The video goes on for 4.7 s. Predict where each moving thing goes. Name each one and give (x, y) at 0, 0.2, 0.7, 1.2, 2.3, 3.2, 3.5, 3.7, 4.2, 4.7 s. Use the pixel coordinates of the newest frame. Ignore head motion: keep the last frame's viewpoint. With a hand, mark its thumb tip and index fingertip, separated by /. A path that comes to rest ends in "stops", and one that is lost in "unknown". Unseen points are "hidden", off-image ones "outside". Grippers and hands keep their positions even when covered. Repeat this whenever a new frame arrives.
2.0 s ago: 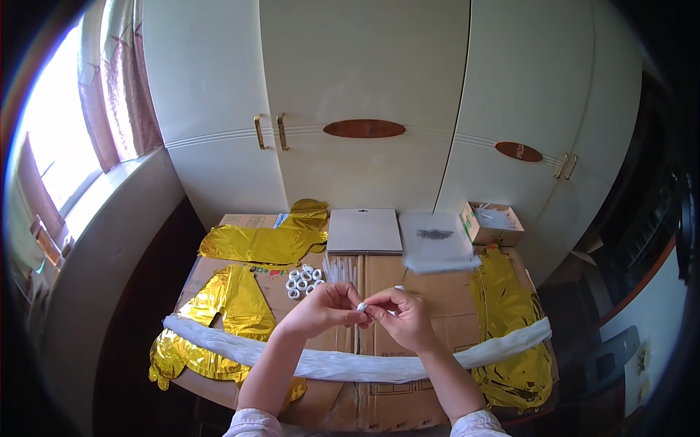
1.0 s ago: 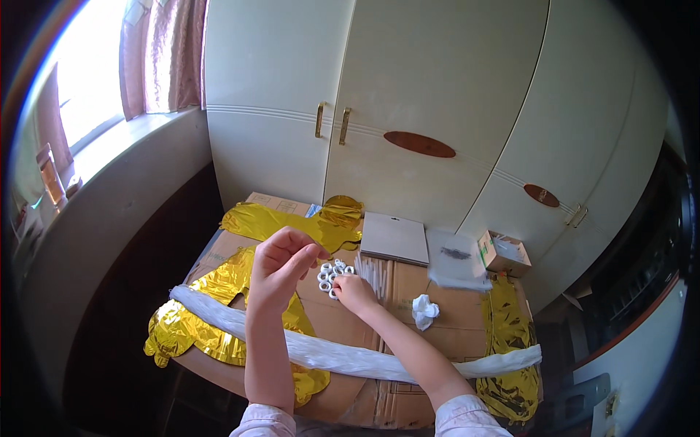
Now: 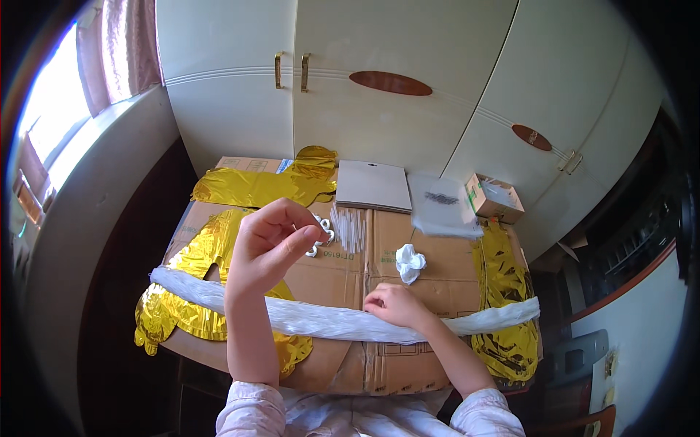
white ribbon coil: hidden hidden hidden hidden hidden (364, 313) (375, 315) (375, 314) (402, 294) (423, 294)
left hand: (317, 230)/(314, 232) (326, 241)/(322, 239) (328, 244)/(325, 244) (356, 252)/(356, 249) (357, 315)/(355, 310) (356, 317)/(356, 310) (363, 319)/(360, 315) (374, 316)/(369, 316) (364, 310)/(360, 308) (368, 318)/(369, 300)
right hand: (368, 307)/(370, 305) (368, 313)/(369, 309) (369, 307)/(368, 306) (370, 311)/(370, 310) (367, 312)/(368, 308) (370, 315)/(373, 310) (386, 321)/(384, 312) (377, 324)/(377, 332) (476, 259)/(466, 276) (502, 256)/(491, 267)

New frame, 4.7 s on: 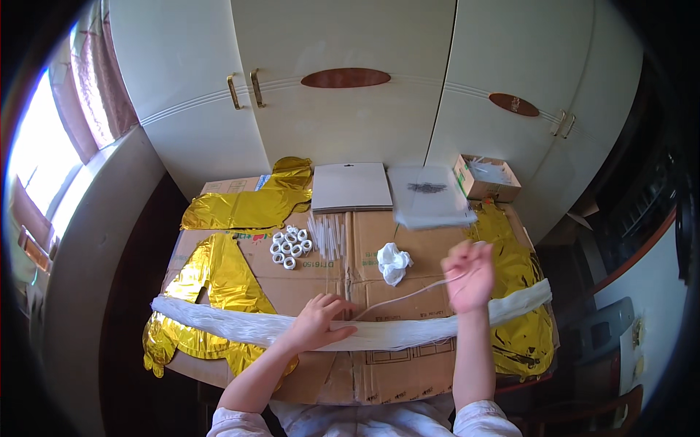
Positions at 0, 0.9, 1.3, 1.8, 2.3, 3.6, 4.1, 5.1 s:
white ribbon coil: (402, 297) (337, 317) (349, 301) (343, 297) (332, 296) (345, 318) (342, 320) (349, 324)
left hand: (351, 326)/(351, 308) (310, 296)/(316, 301) (332, 299)/(336, 293) (340, 310)/(339, 290) (324, 302)/(322, 279) (335, 310)/(340, 312) (328, 318)/(343, 323) (339, 328)/(349, 327)
right hand: (490, 243)/(476, 259) (357, 323)/(348, 326) (364, 316)/(361, 328) (356, 327)/(356, 330) (355, 329)/(355, 332) (359, 326)/(354, 328) (355, 317)/(355, 315) (361, 314)/(358, 314)

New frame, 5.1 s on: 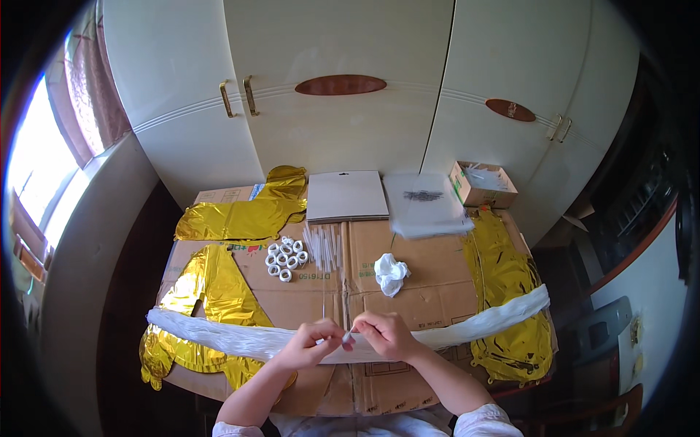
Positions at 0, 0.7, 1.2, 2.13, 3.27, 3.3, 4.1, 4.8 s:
white ribbon coil: (347, 338) (348, 338) (344, 331) (340, 317) (345, 328) (345, 328) (340, 315) (346, 314)
left hand: (337, 341)/(346, 341) (337, 338)/(346, 340) (336, 336)/(349, 333) (334, 332)/(346, 314) (347, 336)/(352, 330) (348, 337)/(352, 331) (335, 327)/(346, 312) (342, 329)/(352, 308)
right hand: (358, 327)/(355, 327) (354, 331)/(352, 329) (352, 324)/(353, 321) (350, 326)/(349, 319) (348, 337)/(355, 332) (348, 337)/(356, 332) (346, 327)/(349, 321) (358, 320)/(360, 322)

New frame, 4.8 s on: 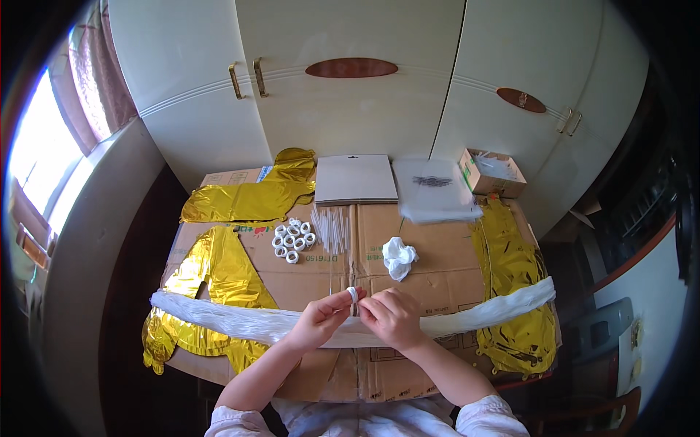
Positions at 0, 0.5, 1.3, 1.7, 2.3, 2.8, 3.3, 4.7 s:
white ribbon coil: (353, 297) (353, 309) (350, 315) (350, 305) (323, 276) (303, 253) stops
white ribbon coil: hidden hidden hidden hidden (336, 311) (337, 311) (323, 309) (365, 310)
left hand: (349, 312)/(360, 291) (354, 317)/(354, 318) (350, 321)/(344, 310) (347, 307)/(339, 304) (303, 261)/(303, 260) (360, 413)/(368, 407) outside (355, 326)/(354, 322)
right hand: (365, 303)/(367, 305) (356, 313)/(357, 303) (355, 315)/(355, 308) (356, 305)/(358, 300) (357, 305)/(356, 300) (356, 310)/(355, 307) (337, 306)/(342, 305) (374, 311)/(367, 301)

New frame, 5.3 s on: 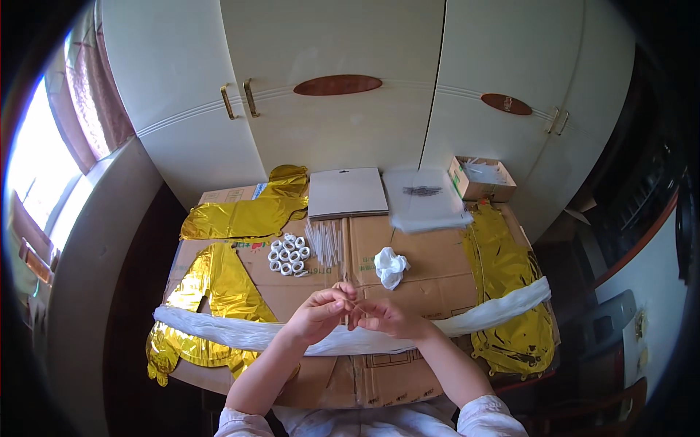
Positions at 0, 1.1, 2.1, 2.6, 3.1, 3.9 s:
white ribbon coil: (353, 306) (362, 292) (356, 312) (344, 316) (337, 305) (333, 298)
left hand: (338, 304)/(346, 306) (331, 291)/(328, 283) (338, 316)/(342, 306) (337, 310)/(342, 319) (325, 307)/(336, 311) (319, 297)/(338, 300)
right hand: (361, 326)/(351, 322) (398, 301)/(394, 308) (370, 311)/(366, 310) (365, 313)/(363, 310) (359, 315)/(359, 314) (358, 315)/(358, 317)

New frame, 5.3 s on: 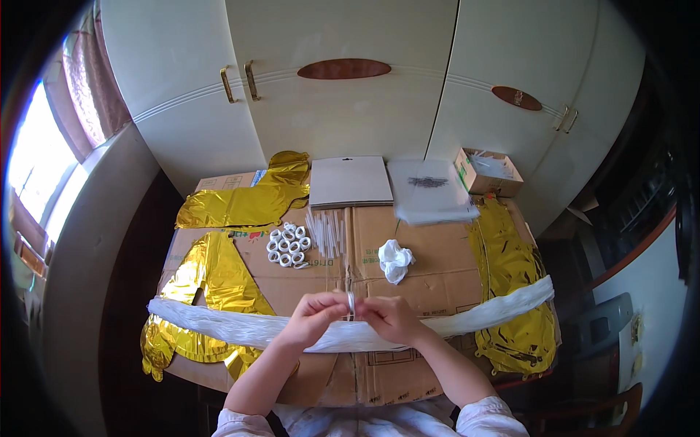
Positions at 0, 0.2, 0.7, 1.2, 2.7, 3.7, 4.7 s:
white ribbon coil: (351, 302) (363, 310) (352, 296) (355, 292) (361, 300) (356, 303) (277, 237)
left hand: (346, 308)/(358, 309) (352, 311)/(359, 314) (343, 301)/(356, 299) (347, 304)/(360, 289) (359, 311)/(367, 301) (358, 304)/(352, 300) (278, 243)/(279, 241)
right hand: (362, 312)/(363, 314) (370, 304)/(368, 306) (358, 310)/(360, 310) (361, 306)/(360, 301) (360, 307)/(363, 297) (362, 301)/(363, 298) (364, 294)/(362, 289)

